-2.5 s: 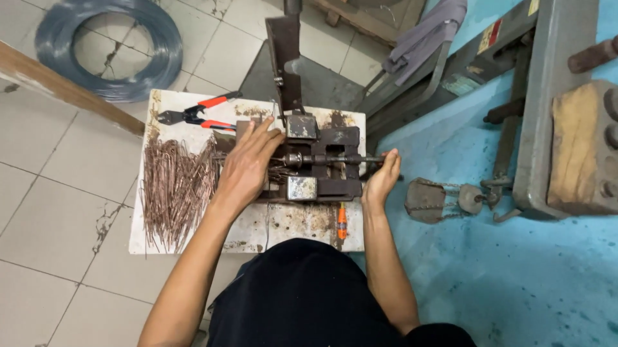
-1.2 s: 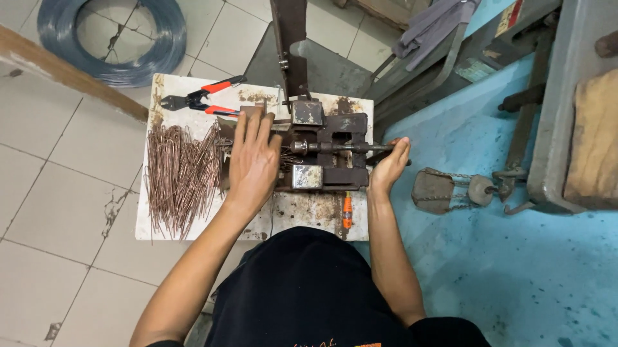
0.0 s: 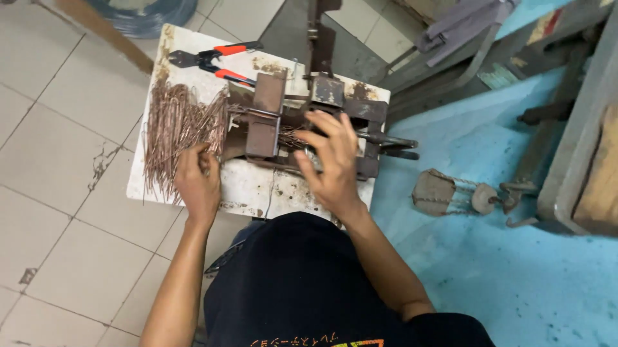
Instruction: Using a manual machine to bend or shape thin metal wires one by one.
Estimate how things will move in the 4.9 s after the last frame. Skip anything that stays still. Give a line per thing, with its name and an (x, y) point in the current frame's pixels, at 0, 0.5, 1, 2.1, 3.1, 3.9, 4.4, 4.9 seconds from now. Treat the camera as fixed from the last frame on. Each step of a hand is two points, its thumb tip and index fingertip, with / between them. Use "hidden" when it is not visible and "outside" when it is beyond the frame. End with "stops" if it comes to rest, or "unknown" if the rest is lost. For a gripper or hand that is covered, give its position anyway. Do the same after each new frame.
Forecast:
bent copper wire: hidden hidden hidden (257, 113) (284, 117) (268, 114) (278, 115) (288, 122)
left hand: (212, 156)/(210, 148) (211, 123)/(208, 116) (219, 103)/(216, 102) (231, 98)/(220, 93) (260, 127)/(267, 115) (243, 124)/(254, 110) (266, 129)/(275, 123) (272, 135)/(276, 128)
right hand: (296, 153)/(297, 134) (247, 151)/(249, 129) (251, 148)/(255, 133) (286, 133)/(294, 100) (308, 122)/(304, 118) (290, 121)/(288, 121) (289, 121)/(287, 120) (317, 135)/(321, 125)

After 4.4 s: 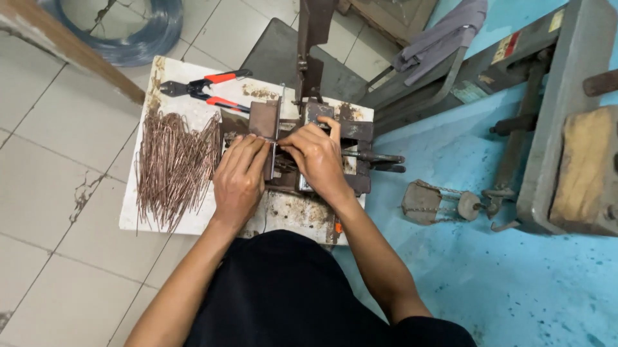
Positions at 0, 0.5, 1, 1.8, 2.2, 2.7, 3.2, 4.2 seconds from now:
metal hand crank: (388, 162) (388, 162) (388, 162) (388, 162) (388, 162) (388, 162) (383, 158) (404, 186)
left hand: (261, 155)/(269, 148) (267, 160)/(270, 152) (279, 163)/(269, 163) (275, 160)/(276, 155) (274, 158)/(269, 147) (268, 163)/(282, 131) (263, 164)/(282, 133) (266, 161)/(279, 121)
right hand: (283, 146)/(281, 146) (311, 158)/(313, 149) (281, 189)/(289, 191) (295, 174)/(285, 144) (297, 171)/(283, 145) (415, 165)/(416, 163) (408, 155)/(389, 153) (391, 168)/(391, 173)

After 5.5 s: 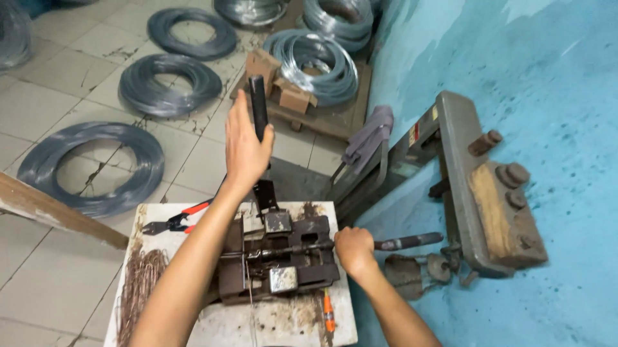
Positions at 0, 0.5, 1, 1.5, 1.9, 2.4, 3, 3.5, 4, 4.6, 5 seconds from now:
metal hand crank: (362, 246) (363, 247) (369, 244) (341, 248) (338, 220) (329, 219) (342, 273) (341, 215) (344, 242) (350, 253) (338, 222)
hinged clamp lever with black handle: (263, 154) (295, 211) (287, 268) (281, 264) stops
left hand: (269, 129)/(241, 91) (314, 171)/(301, 185) (323, 330)/(313, 330) (314, 327)/(305, 327) (315, 326)/(310, 325) (314, 317)/(308, 319) (318, 319)/(309, 320) (320, 327)/(311, 324) (317, 323)/(311, 320) (318, 324)/(310, 325) (316, 327)/(308, 325)
right hand: (346, 235)/(343, 244) (345, 235)/(345, 245) (357, 241)/(357, 250) (370, 270)/(385, 258) (354, 195)/(376, 201) (327, 196)/(327, 194) (357, 324)/(357, 318) (372, 197)/(370, 186) (337, 236)/(333, 230) (401, 288)/(396, 281) (347, 203)/(333, 196)

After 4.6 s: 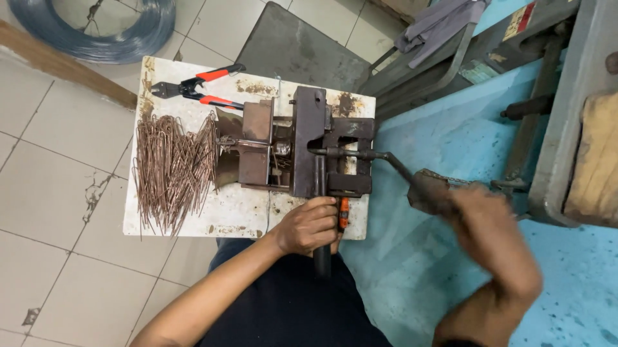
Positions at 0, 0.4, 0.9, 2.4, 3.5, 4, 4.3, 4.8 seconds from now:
metal hand crank: (410, 178) (384, 124) (383, 193) (413, 175) (408, 191) (415, 117) (393, 107) (372, 142)
right hand: (443, 218)/(440, 210) (396, 101)/(380, 90) (384, 238)/(377, 227) (449, 206)/(433, 185) (429, 229)/(419, 220) (451, 98)/(448, 67) (411, 74)/(407, 60) (362, 133)/(365, 126)

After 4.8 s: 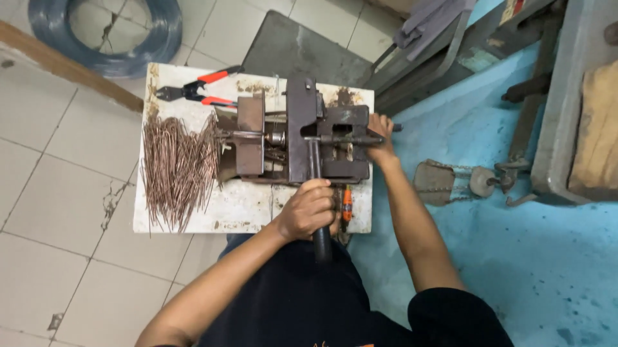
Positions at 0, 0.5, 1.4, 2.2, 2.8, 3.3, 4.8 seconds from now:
metal hand crank: (375, 137) (379, 172) (414, 134) (386, 89) (376, 136) (381, 163) (416, 130)
right hand: (364, 129)/(367, 122) (369, 209)/(375, 206) (472, 119)/(469, 126) (401, 55)/(401, 40) (361, 120)/(369, 120) (372, 195)/(373, 193) (464, 109)/(469, 108)

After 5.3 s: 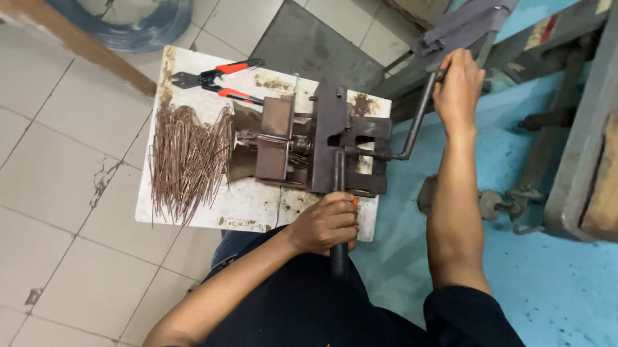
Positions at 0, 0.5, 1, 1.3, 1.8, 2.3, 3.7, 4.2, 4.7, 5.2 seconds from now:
metal hand crank: (419, 116) (400, 123) (383, 162) (391, 160) (392, 162) (393, 166) (401, 161) (403, 162) stops
hinged clamp lever with black handle: (334, 160) (337, 160) (363, 155) (393, 151) (380, 60) (358, 29) (343, 34) stops
left hand: (362, 237)/(349, 235) (364, 232)/(351, 233) (394, 220)/(381, 213) (398, 168)/(386, 157) (375, 59)/outside (320, 33)/outside (297, 138)/(310, 136) (309, 145)/(308, 137) (283, 166)/(311, 141) (237, 174)/(233, 156)
right hand: (446, 83)/(446, 68) (388, 108)/(402, 82) (362, 176)/(375, 153) (409, 162)/(392, 150) (399, 149)/(394, 150) (405, 157)/(392, 158) (432, 151)/(409, 157) (436, 150)/(413, 152) (339, 166)/(335, 156) (302, 164)/(302, 148)

